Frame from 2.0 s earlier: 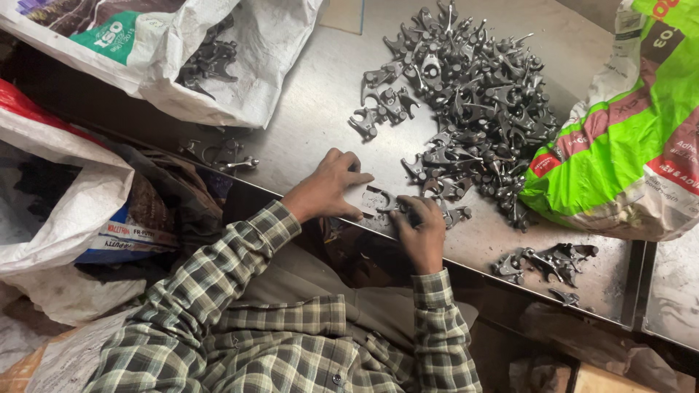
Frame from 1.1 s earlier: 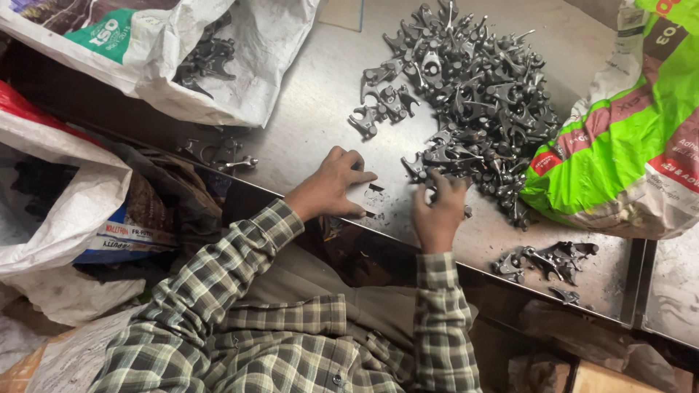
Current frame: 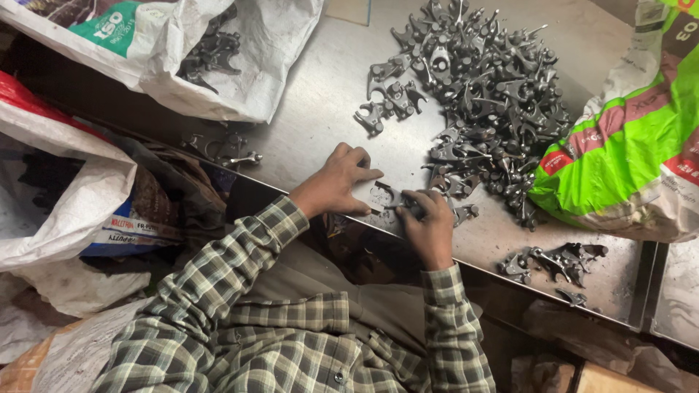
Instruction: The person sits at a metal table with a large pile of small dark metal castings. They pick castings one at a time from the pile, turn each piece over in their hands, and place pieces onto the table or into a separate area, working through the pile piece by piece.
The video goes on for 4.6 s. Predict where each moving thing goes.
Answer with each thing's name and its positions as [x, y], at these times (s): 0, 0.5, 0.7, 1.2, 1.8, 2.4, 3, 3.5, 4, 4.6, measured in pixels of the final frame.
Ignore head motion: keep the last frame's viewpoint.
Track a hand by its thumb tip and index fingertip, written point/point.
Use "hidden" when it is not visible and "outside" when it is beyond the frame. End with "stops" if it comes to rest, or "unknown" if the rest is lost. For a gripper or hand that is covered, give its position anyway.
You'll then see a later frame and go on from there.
dark forked metal casting: [402, 202] [469, 207] [492, 230] hidden hidden hidden hidden hidden hidden hidden
dark forked metal casting: hidden [447, 216] [446, 212] [412, 206] [398, 200] [522, 230] hidden hidden hidden hidden
dark forked metal casting: [465, 214] [465, 214] [465, 214] [465, 214] [465, 214] [465, 214] [423, 209] [400, 202] [399, 201] [408, 209]
right hand: [399, 208]/[405, 192] [467, 215]/[468, 200] [464, 219]/[475, 217] [408, 214]/[419, 199] [399, 208]/[408, 193] [495, 215]/[505, 205] [417, 215]/[429, 199] [401, 210]/[411, 196] [396, 207]/[406, 196] [409, 194]/[409, 192]

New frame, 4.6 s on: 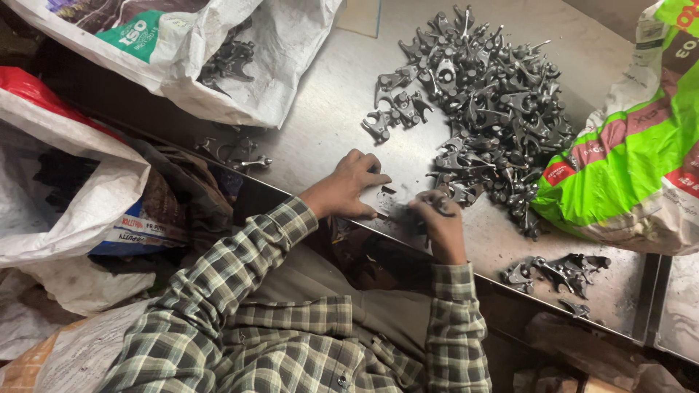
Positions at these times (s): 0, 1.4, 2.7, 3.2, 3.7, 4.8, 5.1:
dark forked metal casting: [463, 193] [463, 193] [404, 203] [402, 205] hidden hidden hidden
dark forked metal casting: hidden [438, 185] [438, 185] [438, 185] [434, 186] [401, 201] [442, 215]
right hand: [414, 201]/[414, 200] [496, 199]/[503, 189] [401, 211]/[409, 199] [404, 205]/[411, 197] [452, 192]/[440, 175] [401, 210]/[407, 195] [446, 204]/[443, 195]

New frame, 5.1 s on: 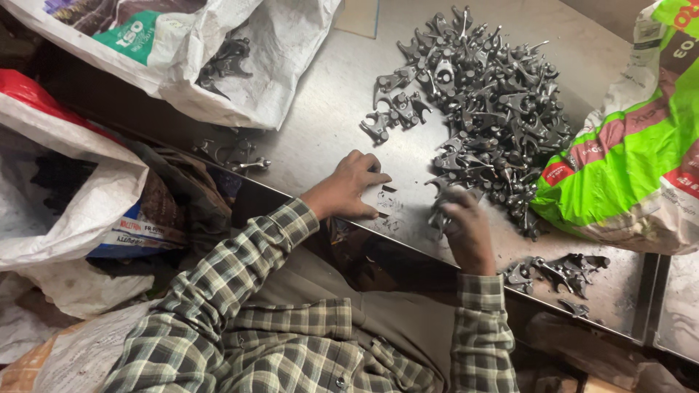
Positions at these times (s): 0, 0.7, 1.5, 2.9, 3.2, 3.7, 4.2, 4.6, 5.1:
dark forked metal casting: [440, 187] [426, 195] [405, 205] hidden hidden hidden hidden hidden hidden
dark forked metal casting: hidden hidden [438, 180] [438, 180] [439, 181] [419, 210] [407, 205] [403, 204] hidden
right hand: [445, 205]/[442, 196] [425, 207]/[424, 192] [413, 217]/[414, 197] [472, 165]/[476, 149] [446, 191]/[446, 171] [428, 206]/[429, 199] [405, 213]/[411, 199] [403, 212]/[407, 197] [454, 207]/[442, 189]

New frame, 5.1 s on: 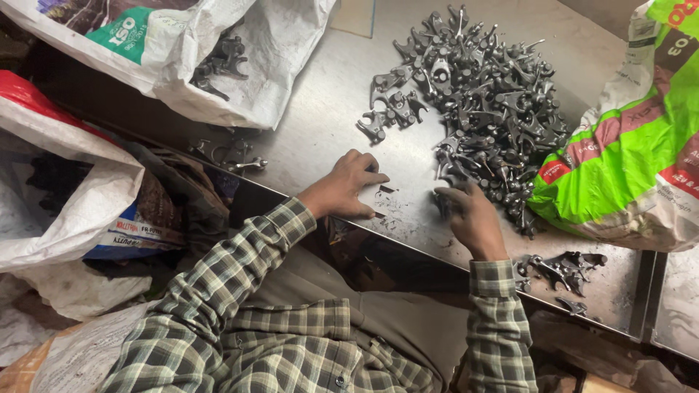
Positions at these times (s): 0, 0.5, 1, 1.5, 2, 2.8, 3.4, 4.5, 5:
dark forked metal casting: [446, 203] [418, 210] [398, 202] hidden hidden hidden hidden hidden hidden
dark forked metal casting: [471, 194] [471, 194] [471, 194] [471, 194] [462, 212] [399, 202] [490, 204] hidden hidden
dark forked metal casting: hidden [454, 187] [454, 187] [454, 187] [454, 187] [454, 187] [454, 187] [403, 205] [400, 206]
right hand: [451, 207]/[439, 188] [416, 218]/[427, 203] [396, 213]/[401, 195] [488, 202]/[495, 185] [465, 215]/[466, 208] [395, 212]/[403, 196] [472, 194]/[479, 183] [402, 215]/[409, 199] [403, 219]/[416, 202]

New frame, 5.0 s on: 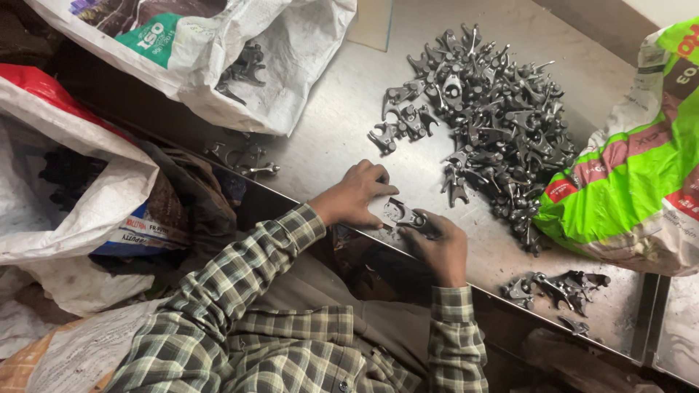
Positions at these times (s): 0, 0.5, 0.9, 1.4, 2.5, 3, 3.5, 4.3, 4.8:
dark forked metal casting: [407, 216] [457, 240] [532, 267] hidden hidden hidden hidden hidden hidden
dark forked metal casting: hidden hidden hidden hidden [436, 226] [404, 221] [447, 227] hidden hidden
dark forked metal casting: hidden hidden hidden hidden [430, 200] [430, 200] [430, 200] [404, 222] [443, 230]
left hand: [378, 227]/[397, 194] [380, 227]/[396, 194] [368, 224]/[385, 189] [376, 227]/[379, 194] [372, 233]/[379, 197] [369, 231]/[382, 194] stops
right hand: [409, 229]/[422, 213] [471, 228]/[467, 217] [573, 274]/[561, 253] [433, 84]/[433, 56] [439, 230]/[455, 211] [406, 230]/[414, 214] [443, 220]/[444, 212] [403, 231]/[409, 216] [448, 227]/[448, 214]

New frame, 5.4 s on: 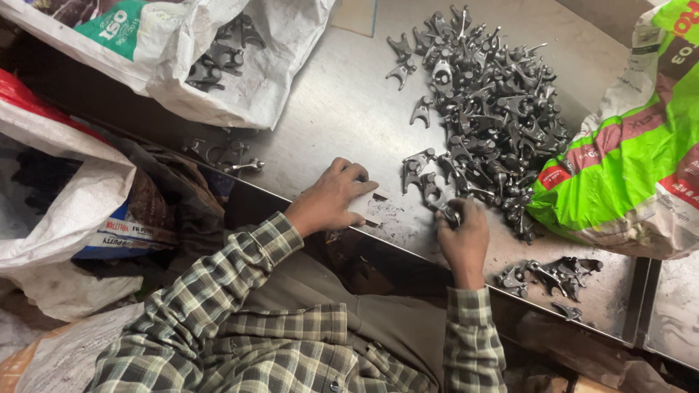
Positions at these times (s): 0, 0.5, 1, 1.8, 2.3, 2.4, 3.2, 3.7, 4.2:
dark forked metal casting: [443, 209] [397, 215] [440, 222] hidden hidden hidden hidden hidden hidden
dark forked metal casting: [428, 186] [428, 186] [428, 186] [406, 213] [397, 212] [442, 230] hidden hidden hidden
dark forked metal casting: [413, 169] [413, 169] [413, 169] [413, 169] [413, 169] [413, 169] [413, 169] [415, 190] [394, 209]
right hand: [440, 212]/[453, 202] [399, 223]/[407, 208] [426, 222]/[425, 204] [407, 220]/[414, 204] [400, 221]/[408, 207] [437, 219]/[437, 204] [449, 142]/[454, 120] [416, 197]/[411, 179] [397, 217]/[402, 201]

